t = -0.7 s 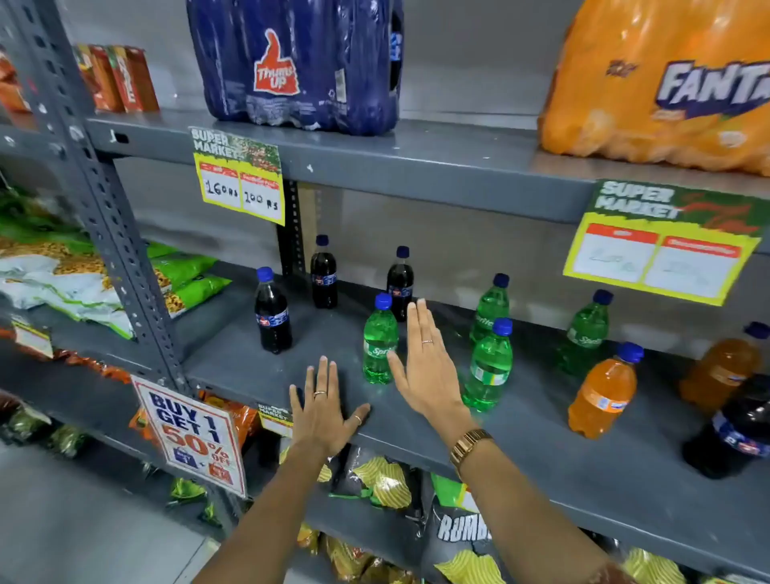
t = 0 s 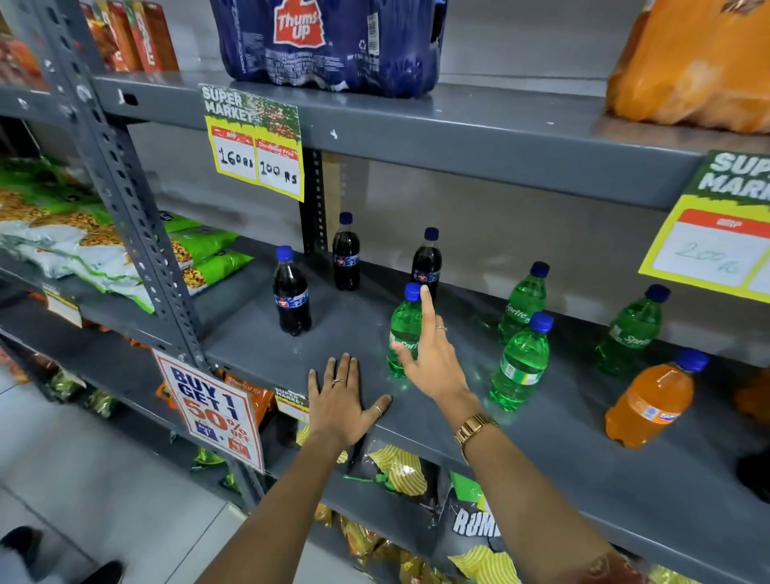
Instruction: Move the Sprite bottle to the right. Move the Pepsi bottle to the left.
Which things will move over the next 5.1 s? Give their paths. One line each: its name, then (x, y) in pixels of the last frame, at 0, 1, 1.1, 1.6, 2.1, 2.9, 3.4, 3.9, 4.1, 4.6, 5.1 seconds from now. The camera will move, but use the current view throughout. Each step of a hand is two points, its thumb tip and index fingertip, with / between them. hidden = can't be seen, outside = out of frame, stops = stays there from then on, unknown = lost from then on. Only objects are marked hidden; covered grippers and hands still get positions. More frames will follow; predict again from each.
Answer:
green Sprite bottle: (405, 331) (698, 459) (717, 454) (724, 425) stops
dark Pepsi bottle: (758, 472) (758, 472) (758, 472) (758, 472) outside (697, 468) (522, 403) (423, 345) (406, 330) (398, 323) (398, 328)
left hand: (389, 394)/(352, 353) (578, 490)/(549, 437) (594, 494)/(561, 438) (595, 493)/(563, 435) (595, 493)/(563, 435) (546, 473)/(535, 433) (412, 419)/(393, 379) (384, 416)/(342, 355) (383, 416)/(340, 356) (382, 414)/(339, 356) (404, 416)/(385, 382)
right hand: (397, 340)/(427, 289) (683, 464)/outside (702, 461)/outside (714, 438)/outside outside (699, 481)/outside (509, 412)/(556, 373) (405, 351)/(446, 315) (386, 335)/(426, 301) (381, 325)/(419, 291) (471, 315)/(484, 298)

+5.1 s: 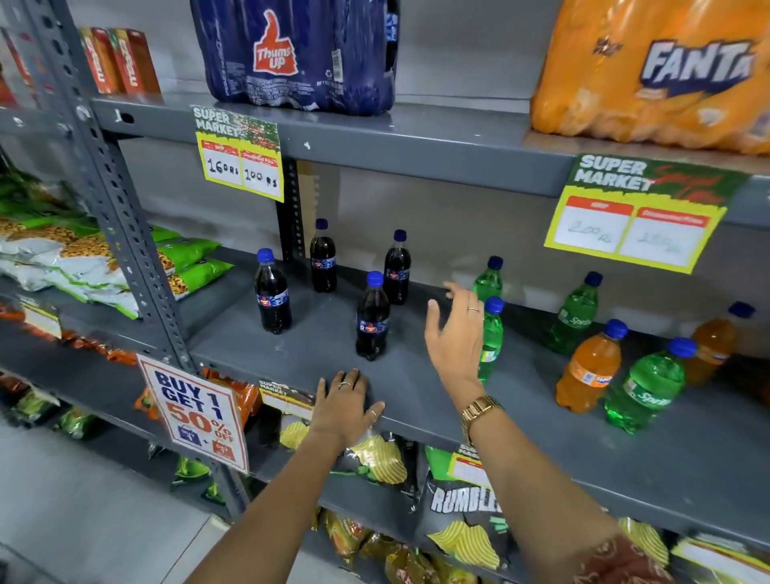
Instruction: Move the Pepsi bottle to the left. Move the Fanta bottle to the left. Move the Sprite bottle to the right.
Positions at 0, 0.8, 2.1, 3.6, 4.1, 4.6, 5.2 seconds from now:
green Sprite bottle: (647, 388) (647, 388) (647, 388) (647, 388) (619, 377) (596, 378) (597, 377)
orange Fanta bottle: (591, 368) (586, 366) (765, 430) outside stops
left hand: (381, 397)/(364, 370) (482, 432)/(463, 388) (599, 467)/(569, 414) (601, 464)/(576, 414) (508, 445)/(489, 402) (499, 444)/(487, 404) (413, 399)/(400, 372)
right hand: (436, 300)/(447, 286) (572, 358)/(620, 321) (748, 412)/outside (659, 458)/(692, 443) (583, 407)/(611, 385) (562, 411)/(598, 389) (476, 410)/(481, 399)

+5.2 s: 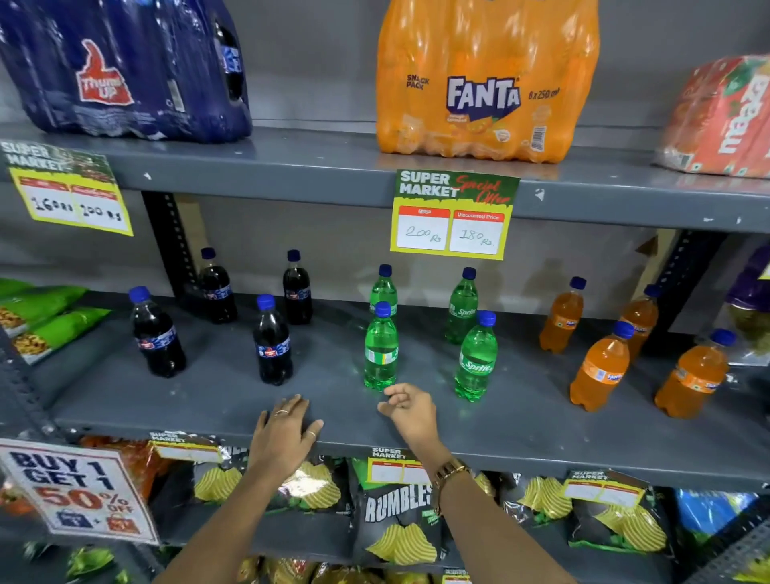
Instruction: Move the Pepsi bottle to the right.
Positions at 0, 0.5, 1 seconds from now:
left hand: (319, 414)/(305, 391) (276, 419)/(226, 383) (279, 416)/(223, 381)
right hand: (382, 411)/(385, 400) (293, 396)/(311, 369) (261, 379)/(275, 356)

